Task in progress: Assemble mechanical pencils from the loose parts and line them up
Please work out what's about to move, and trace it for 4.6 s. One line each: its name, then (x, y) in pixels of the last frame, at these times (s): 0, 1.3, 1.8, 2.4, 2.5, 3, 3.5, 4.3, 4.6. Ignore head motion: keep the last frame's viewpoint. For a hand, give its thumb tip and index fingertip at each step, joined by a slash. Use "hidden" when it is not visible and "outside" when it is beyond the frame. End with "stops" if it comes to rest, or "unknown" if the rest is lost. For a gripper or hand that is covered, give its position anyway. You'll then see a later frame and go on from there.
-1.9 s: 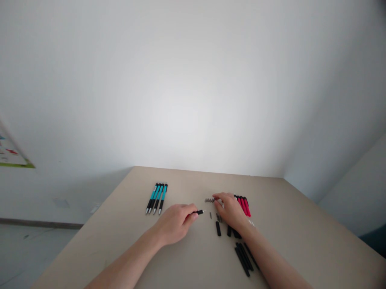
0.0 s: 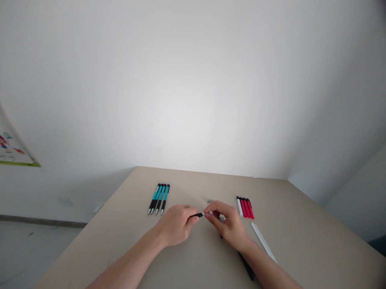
right hand: (207, 214)/(205, 216) (205, 219)/(203, 219) (206, 219)/(203, 219) (206, 221)/(203, 220) (206, 220)/(203, 220) (206, 219)/(204, 221) (206, 220)/(203, 221) (205, 219)/(204, 222) (204, 217)/(206, 226)

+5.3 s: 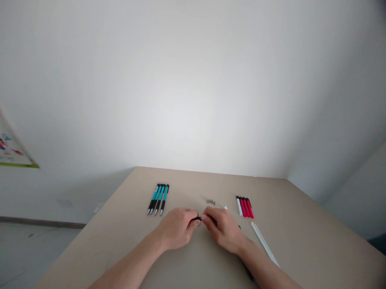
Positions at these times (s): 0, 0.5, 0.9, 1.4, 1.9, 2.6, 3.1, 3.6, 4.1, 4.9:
pink mechanical pencil with black grip: (195, 218) (201, 206) (202, 204) (202, 205) (202, 203) (202, 202) (200, 200) (192, 200) (191, 205) (174, 197)
left hand: (198, 221)/(194, 229) (187, 199)/(183, 215) (189, 198)/(185, 208) (192, 197)/(187, 212) (191, 200)/(187, 204) (189, 196)/(186, 203) (186, 197)/(186, 196) (183, 190)/(176, 183) (184, 190)/(181, 185) (154, 184)/(155, 183)
right hand: (203, 216)/(208, 227) (218, 203)/(226, 217) (221, 201)/(231, 217) (221, 202)/(230, 216) (221, 202)/(231, 216) (221, 202)/(229, 217) (218, 204)/(219, 216) (206, 213)/(205, 213) (202, 226)/(194, 222) (171, 212)/(165, 211)

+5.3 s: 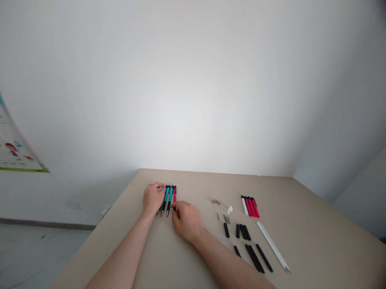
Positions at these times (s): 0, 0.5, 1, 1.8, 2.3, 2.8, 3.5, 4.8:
left hand: (162, 189)/(165, 187) (163, 189)/(166, 187) (168, 189)/(170, 189) (177, 184)/(174, 176) (176, 182)/(174, 175) (172, 182)/(167, 172) (161, 193)/(163, 186) (166, 193)/(169, 189)
right hand: (176, 213)/(171, 209) (182, 209)/(183, 209) (181, 208)/(184, 212) (175, 213)/(176, 218) (176, 213)/(175, 223) (181, 207)/(180, 208) (179, 209)/(180, 212) (176, 212)/(173, 208)

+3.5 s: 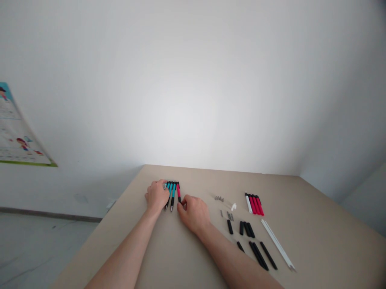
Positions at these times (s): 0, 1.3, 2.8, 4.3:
left hand: (164, 188)/(166, 182) (169, 189)/(172, 185) (167, 191)/(174, 186) (162, 188)/(166, 185)
right hand: (182, 204)/(182, 207) (179, 208)/(176, 203) (179, 210)/(174, 208) (176, 211)/(173, 207)

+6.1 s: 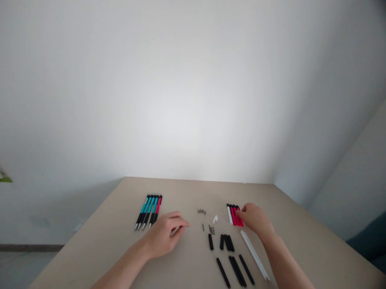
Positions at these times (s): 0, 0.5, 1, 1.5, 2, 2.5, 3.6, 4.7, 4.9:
pink pencil barrel with black cap: (240, 215) (239, 206) (192, 235) (189, 230) (189, 231) (188, 228) (188, 229) (190, 222) (189, 221)
thin white refill tube: hidden hidden hidden hidden (252, 258) (242, 245) (214, 222) (207, 227) (201, 218)
left hand: (182, 228)/(189, 232) (186, 238)/(193, 237) (188, 235)/(189, 240) (185, 234)/(184, 238) (186, 234)/(184, 239) (186, 232)/(184, 238) (184, 232)/(183, 238) (191, 225)/(191, 229) (190, 225)/(191, 228)
right hand: (243, 214)/(243, 217) (241, 213)/(242, 217) (198, 225)/(198, 230) (245, 229)/(244, 230) (246, 236)/(243, 233) (237, 221)/(237, 228) (215, 222)/(214, 225) (200, 225)/(194, 224) (204, 217)/(202, 218)

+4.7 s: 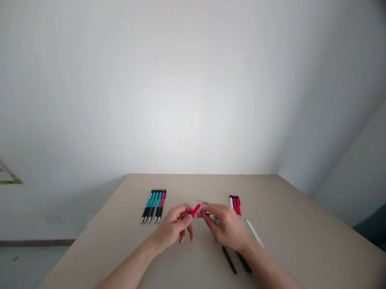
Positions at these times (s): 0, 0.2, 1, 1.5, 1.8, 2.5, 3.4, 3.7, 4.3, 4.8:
pink pencil barrel with black cap: (194, 212) (193, 212) (195, 217) (195, 216) (197, 221) (193, 216) (178, 212) (177, 216) hidden hidden
thin white refill tube: (212, 217) (205, 208) (210, 212) (208, 211) (220, 208) (198, 205) (188, 202) (190, 206) (192, 211) (193, 213)
left hand: (196, 215)/(196, 218) (194, 215)/(196, 218) (197, 220)/(197, 223) (195, 220)/(195, 225) (197, 227)/(202, 223) (197, 221)/(196, 212) (186, 208)/(188, 209) (187, 208)/(187, 216) (189, 211)/(185, 223) (190, 213)/(186, 224)
right hand: (205, 215)/(199, 214) (208, 207)/(206, 208) (204, 217)/(200, 212) (213, 210)/(198, 201) (214, 221)/(194, 204) (217, 222)/(203, 217) (219, 211)/(211, 213) (220, 213)/(211, 213) (223, 227)/(226, 232) (227, 245)/(228, 247)

